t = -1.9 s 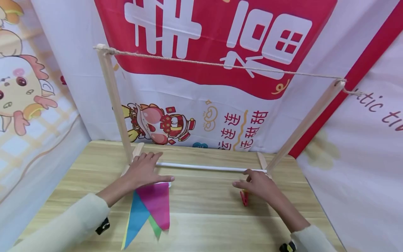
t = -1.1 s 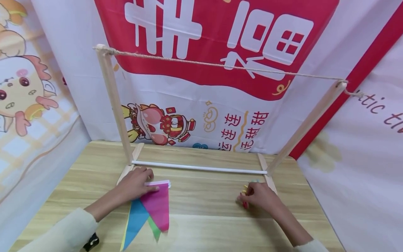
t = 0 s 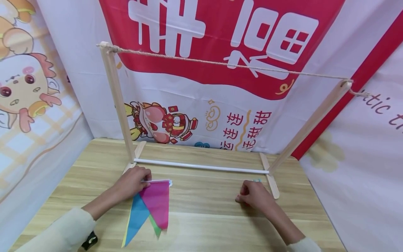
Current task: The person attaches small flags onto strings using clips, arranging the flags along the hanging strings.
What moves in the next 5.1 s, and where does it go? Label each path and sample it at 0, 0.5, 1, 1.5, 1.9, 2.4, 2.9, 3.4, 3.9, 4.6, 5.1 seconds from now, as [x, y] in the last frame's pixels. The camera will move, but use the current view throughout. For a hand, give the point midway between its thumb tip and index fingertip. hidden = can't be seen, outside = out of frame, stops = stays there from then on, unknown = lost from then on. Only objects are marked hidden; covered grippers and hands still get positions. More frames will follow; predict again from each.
pink triangular flag: [158, 200] [160, 193] [162, 188] [164, 179] [165, 167] [166, 155] [165, 147] [162, 139] [164, 131] [164, 120] [162, 111]
red clothes clip: [244, 198] [242, 194] [242, 191] [242, 185] [242, 181] [240, 173] [238, 166] [237, 153] [235, 144] [228, 125] [223, 114]
left hand: [148, 183] [152, 175] [155, 171] [158, 160] [155, 149] [154, 139] [150, 132] [147, 124] [148, 115] [148, 102] [144, 90]
right hand: [236, 196] [233, 191] [233, 187] [233, 181] [232, 176] [231, 169] [230, 161] [227, 150] [225, 140] [218, 121] [214, 107]

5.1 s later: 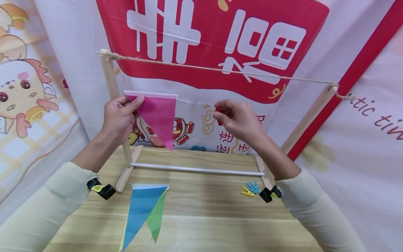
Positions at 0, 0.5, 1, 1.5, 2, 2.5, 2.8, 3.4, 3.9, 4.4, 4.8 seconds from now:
pink triangular flag: [159, 115] [160, 107] [158, 104] [158, 97] [157, 93] [157, 90] stops
red clothes clip: [219, 117] [215, 105] [209, 95] [197, 84] [186, 70] [178, 56] [172, 52] [153, 48] [148, 55] stops
left hand: [142, 95] [141, 86] [137, 81] [136, 74] [134, 67] [135, 64] [135, 64] stops
right hand: [210, 111] [206, 99] [199, 89] [188, 75] [177, 62] [171, 47] [166, 41] [147, 35] [139, 42] [140, 43] [138, 46]

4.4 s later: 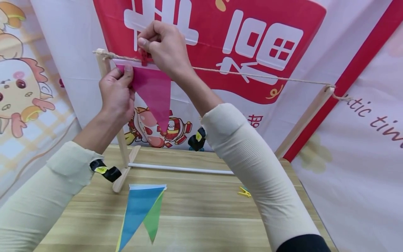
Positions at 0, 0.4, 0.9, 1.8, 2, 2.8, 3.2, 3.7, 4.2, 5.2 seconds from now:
left hand: [130, 62] [129, 61] [129, 60] [130, 60] [131, 60] [134, 66] [139, 71] [142, 75] [146, 81] [148, 102]
right hand: [137, 42] [134, 45] [133, 48] [136, 46] [142, 46] [161, 51] [166, 63] [171, 81] [188, 102] [218, 133]

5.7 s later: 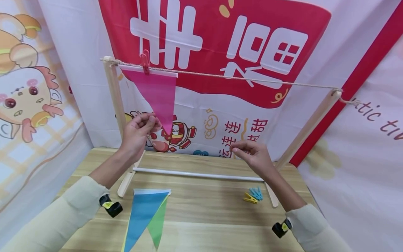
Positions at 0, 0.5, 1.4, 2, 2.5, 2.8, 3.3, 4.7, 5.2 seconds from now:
yellow clothes clip: [251, 198] [251, 198] [251, 198] [251, 198] [251, 198] [251, 198] [251, 198] [245, 192] [243, 193]
left hand: [154, 116] [152, 129] [153, 151] [153, 161] [152, 166] [153, 174] [151, 187] [146, 195] [145, 195]
right hand: [229, 148] [234, 160] [240, 180] [244, 188] [245, 193] [245, 195] [245, 197] [238, 192] [236, 194]

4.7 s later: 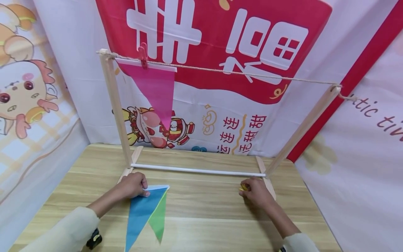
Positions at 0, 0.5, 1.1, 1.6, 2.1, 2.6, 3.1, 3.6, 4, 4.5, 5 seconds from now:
blue triangular flag: [142, 207] [141, 208] [141, 207] [142, 201] [143, 196] [146, 189] [153, 181] [159, 176] [164, 171] [168, 162] [170, 156]
yellow clothes clip: [244, 188] [242, 188] [241, 185] [242, 188] [241, 188] [241, 185] [239, 182] [239, 177] [238, 173] [239, 165] [240, 160]
left hand: [145, 191] [144, 191] [144, 189] [149, 182] [150, 177] [152, 171] [155, 166] [159, 160] [162, 156] [163, 151] [165, 144]
right hand: [236, 187] [234, 189] [234, 183] [233, 182] [233, 182] [234, 179] [233, 177] [233, 170] [233, 166] [234, 160] [236, 157]

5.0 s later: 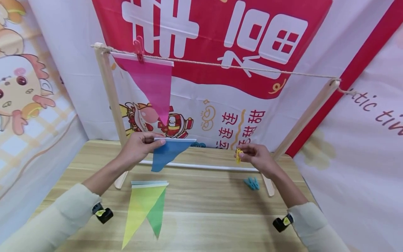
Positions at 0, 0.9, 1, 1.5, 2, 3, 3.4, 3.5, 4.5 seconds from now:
blue triangular flag: [168, 151] [174, 140] [175, 139] [179, 142] [184, 133] [184, 117] [182, 113] [182, 112] [183, 102]
yellow clothes clip: [239, 155] [238, 145] [238, 143] [236, 138] [236, 130] [235, 120] [234, 118] [233, 116] [229, 106]
left hand: [163, 139] [168, 129] [168, 128] [172, 130] [175, 120] [173, 99] [173, 97] [173, 96] [171, 84]
right hand: [235, 152] [234, 141] [234, 140] [232, 134] [232, 125] [230, 115] [229, 112] [229, 111] [224, 101]

